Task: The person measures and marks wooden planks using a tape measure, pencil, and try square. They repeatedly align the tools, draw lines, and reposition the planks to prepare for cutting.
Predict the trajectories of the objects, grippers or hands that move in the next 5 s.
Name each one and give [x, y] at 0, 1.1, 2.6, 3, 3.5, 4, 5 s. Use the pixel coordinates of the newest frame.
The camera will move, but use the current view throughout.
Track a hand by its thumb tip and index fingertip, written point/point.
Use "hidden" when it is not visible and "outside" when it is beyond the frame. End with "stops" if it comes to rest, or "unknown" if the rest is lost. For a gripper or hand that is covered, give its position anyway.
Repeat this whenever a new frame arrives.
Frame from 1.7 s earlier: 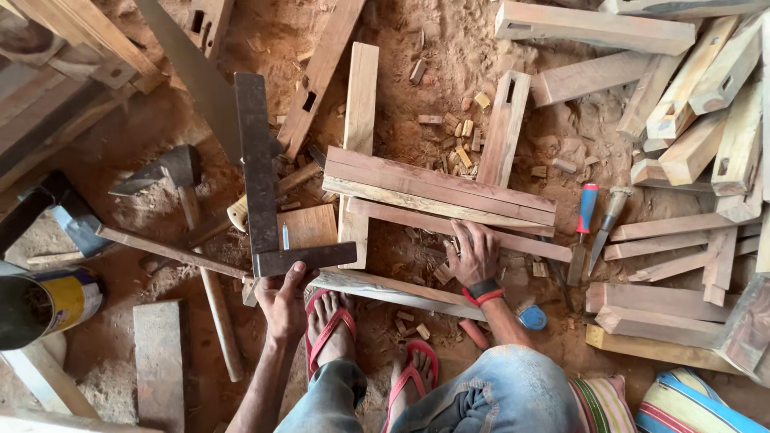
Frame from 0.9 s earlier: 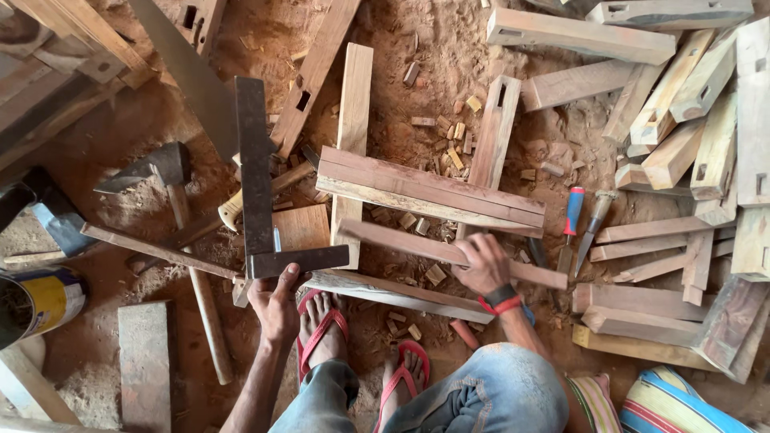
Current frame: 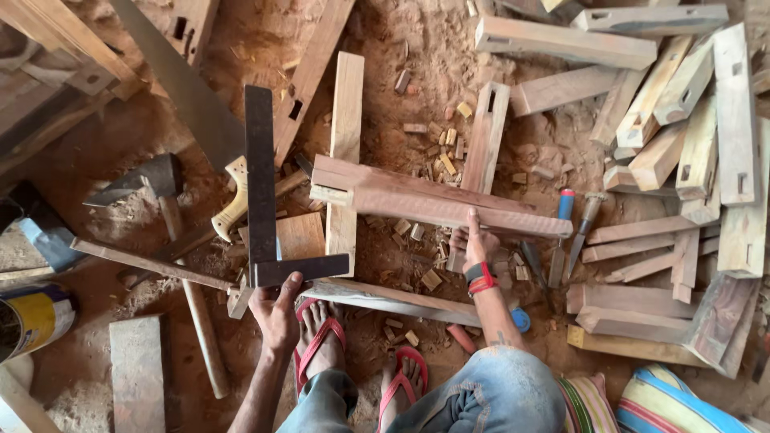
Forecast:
metal try square: [261, 195] [365, 186] [378, 165] stops
light blue pen: [278, 248] [278, 248] [278, 248] [325, 251] [340, 226] [344, 210] [365, 216]
left hand: [295, 276]/[297, 271] [365, 283]/[364, 273] [330, 269]/[318, 244] [328, 254]/[329, 246] [336, 229]/[334, 217] [352, 209]/[350, 196] [360, 213]/[360, 199]
right hand: [472, 209]/[462, 228] [372, 282]/[366, 254] [404, 241]/[398, 215] [406, 240]/[397, 215] [408, 237]/[393, 214] [414, 233]/[394, 212] [398, 238]/[390, 214]

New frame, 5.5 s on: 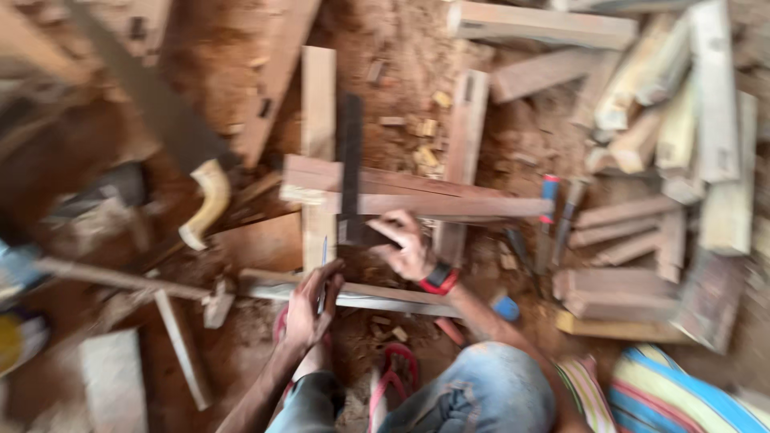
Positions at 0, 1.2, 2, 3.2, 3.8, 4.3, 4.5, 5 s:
metal try square: [351, 174] [335, 206] [425, 167] [412, 171] stops
light blue pen: [324, 267] hidden [446, 198] [429, 202] [428, 203] [427, 204] [451, 198] [436, 231]
reddish-brown wooden plank: [445, 206] [428, 209] [284, 204] [283, 209] [273, 210] stops
left hand: [338, 280]/[338, 261] [337, 305]/[328, 270] [384, 246]/[393, 220] [375, 250]/[382, 222] stops
right hand: [371, 251]/[370, 224] [543, 199]/[546, 198] [440, 204]/[447, 206] [426, 205]/[430, 210] [424, 205]/[427, 208] [422, 206]/[423, 211] [443, 210]/[438, 208] [432, 219]/[434, 207]

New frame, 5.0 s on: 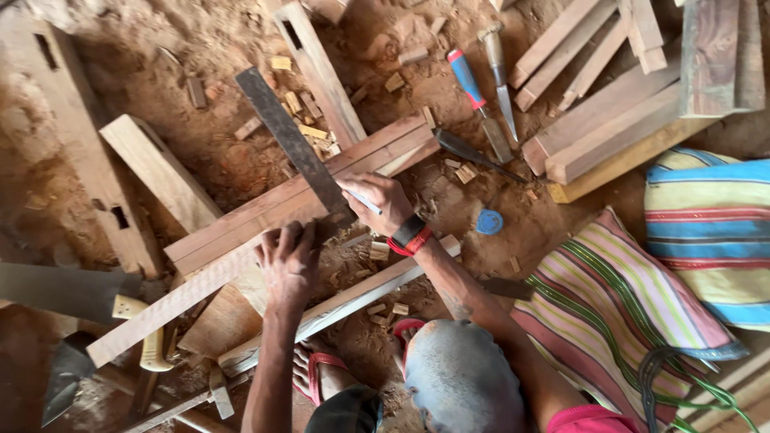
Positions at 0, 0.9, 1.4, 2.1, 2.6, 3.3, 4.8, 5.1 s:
metal try square: [298, 150] [208, 246] [115, 329] [151, 302] [154, 302] [194, 259] [306, 137] [304, 135]
light blue pen: [361, 198] [317, 224] [382, 261] [344, 201] [355, 206] [375, 146] [375, 170] [381, 173]
reddish-brown wooden plank: [214, 279] [199, 286] [328, 292] [316, 290] stops
pale yellowish wooden plank: [409, 158] [409, 158] [409, 158] [321, 204] [331, 215] [266, 223] [211, 249] [213, 249]
left hand: [320, 247]/[311, 223] [275, 322]/[243, 308] [227, 370]/[182, 374] [251, 348]/[209, 346] [249, 347]/[209, 345] [273, 329]/[238, 320] [320, 236]/[307, 208] [310, 229]/[309, 207]
right hand: [349, 191]/[342, 179] [314, 232]/[300, 209] [372, 272]/[358, 252] [339, 210]/[328, 195] [350, 217]/[335, 197] [363, 159]/[358, 142] [346, 164]/[353, 155] [355, 158]/[358, 146]

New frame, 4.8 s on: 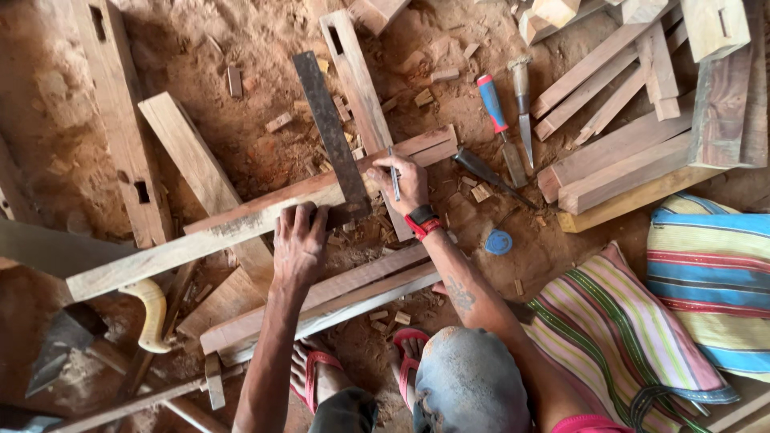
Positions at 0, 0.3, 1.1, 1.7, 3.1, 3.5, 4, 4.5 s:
metal try square: [333, 138] [332, 136] [336, 138] [279, 210] [367, 131] [289, 138] [272, 148] [275, 150]
light blue pen: [395, 179] [399, 183] [409, 216] hidden [114, 284] [252, 215] stops
pale yellowish wooden plank: [226, 235] [229, 235] [230, 231] [228, 233] [246, 215] [359, 175] [371, 171] [370, 172]
left hand: [333, 236]/[324, 207] [324, 229]/[327, 207] [323, 225]/[329, 203] [311, 258]/[315, 240] [112, 255]/[125, 264] [266, 203]/[259, 213] [269, 204]/[264, 214] [273, 203]/[265, 211]
right hand: [368, 169]/[375, 162] [377, 165]/[381, 154] [390, 214]/[383, 207] [345, 281]/[346, 223] [371, 222]/[383, 187] [334, 216]/[329, 185] [343, 207]/[325, 188] [344, 208]/[321, 190]

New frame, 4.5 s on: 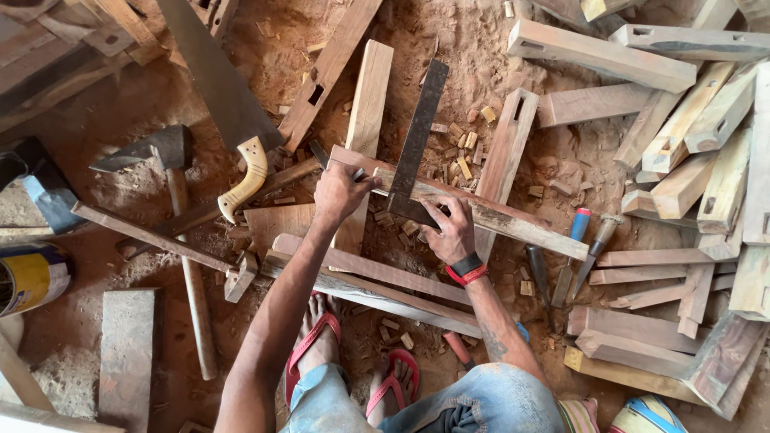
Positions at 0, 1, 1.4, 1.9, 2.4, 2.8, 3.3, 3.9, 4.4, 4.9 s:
metal try square: [414, 147] [411, 147] [411, 144] [334, 175] [250, 202] [214, 220] [195, 225] [233, 193] [357, 167] [403, 145]
light blue pen: [359, 176] [355, 157] [381, 204] [386, 233] [344, 234] [307, 235] [297, 240] [350, 235] [391, 232] [343, 185]
pale yellowish wooden plank: [476, 216] [475, 215] [476, 216] [479, 214] [477, 214] [510, 113] [496, 198] [464, 206] [464, 206] [471, 207]
left hand: [381, 182]/[363, 181] [361, 147]/[366, 147] [401, 211]/[382, 205] [379, 275]/[384, 243] [351, 268]/[343, 251] [337, 266]/[318, 245] [331, 265]/[309, 242] [347, 277]/[335, 251] [379, 269]/[383, 254] [349, 223]/[350, 201]
right hand: [423, 226]/[423, 200] [411, 222]/[417, 195] [411, 222]/[416, 199] [401, 255]/[391, 248] [460, 231]/[461, 205] [543, 209]/[555, 193] [497, 201]/[498, 198] [444, 236]/[452, 224] [399, 275]/[403, 251] [414, 225]/[420, 202]

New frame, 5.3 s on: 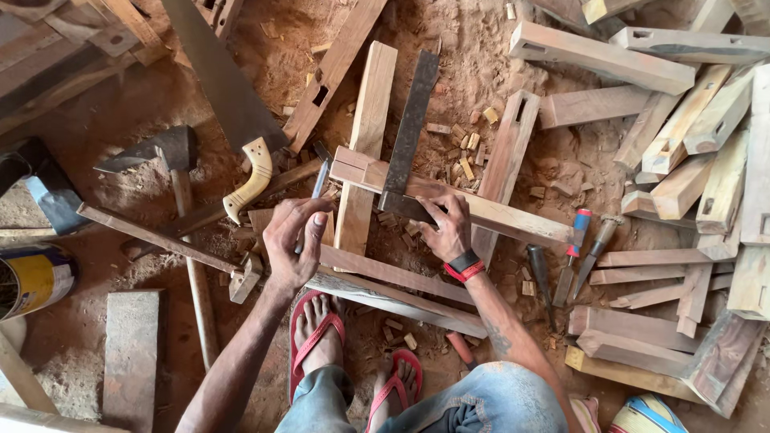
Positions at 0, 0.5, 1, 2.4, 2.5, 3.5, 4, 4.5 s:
metal try square: [405, 142] [404, 140] [403, 140] [389, 203] [379, 198] [453, 168] stops
light blue pen: [318, 190] [323, 196] [363, 179] [466, 248] [466, 244] [467, 223] [464, 223] [500, 225]
pale yellowish wooden plank: [467, 207] [465, 207] [468, 208] [457, 206] [453, 208] [314, 168] stops
left hand: [320, 212]/[326, 201] [328, 219]/[332, 206] [370, 171]/[370, 166] [383, 303]/[393, 269] [369, 293]/[371, 251] [399, 239]/[412, 214] [405, 238]/[418, 213] [406, 233]/[416, 211]
right hand: [411, 220]/[420, 196] [418, 220]/[419, 195] [409, 219]/[417, 195] [477, 236]/[470, 229] [556, 239]/[555, 235] [458, 208]/[463, 215] [454, 205]/[459, 214] [495, 222]/[496, 219]

